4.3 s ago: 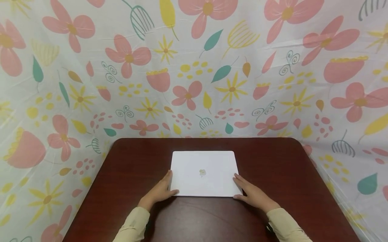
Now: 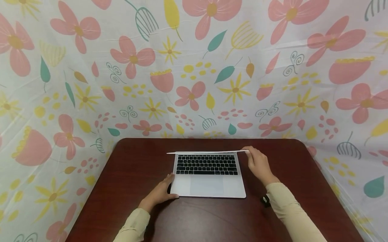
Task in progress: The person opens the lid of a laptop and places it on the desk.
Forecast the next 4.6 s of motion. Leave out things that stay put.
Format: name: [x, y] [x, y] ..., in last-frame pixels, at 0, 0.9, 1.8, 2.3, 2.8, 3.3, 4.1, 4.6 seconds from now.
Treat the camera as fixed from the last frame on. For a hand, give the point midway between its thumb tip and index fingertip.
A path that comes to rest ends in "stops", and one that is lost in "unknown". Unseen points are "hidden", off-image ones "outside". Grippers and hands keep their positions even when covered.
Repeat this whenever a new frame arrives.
silver laptop: [207, 173] [207, 163] [208, 159] stops
right hand: [250, 151] [249, 132] [244, 137] [243, 144] stops

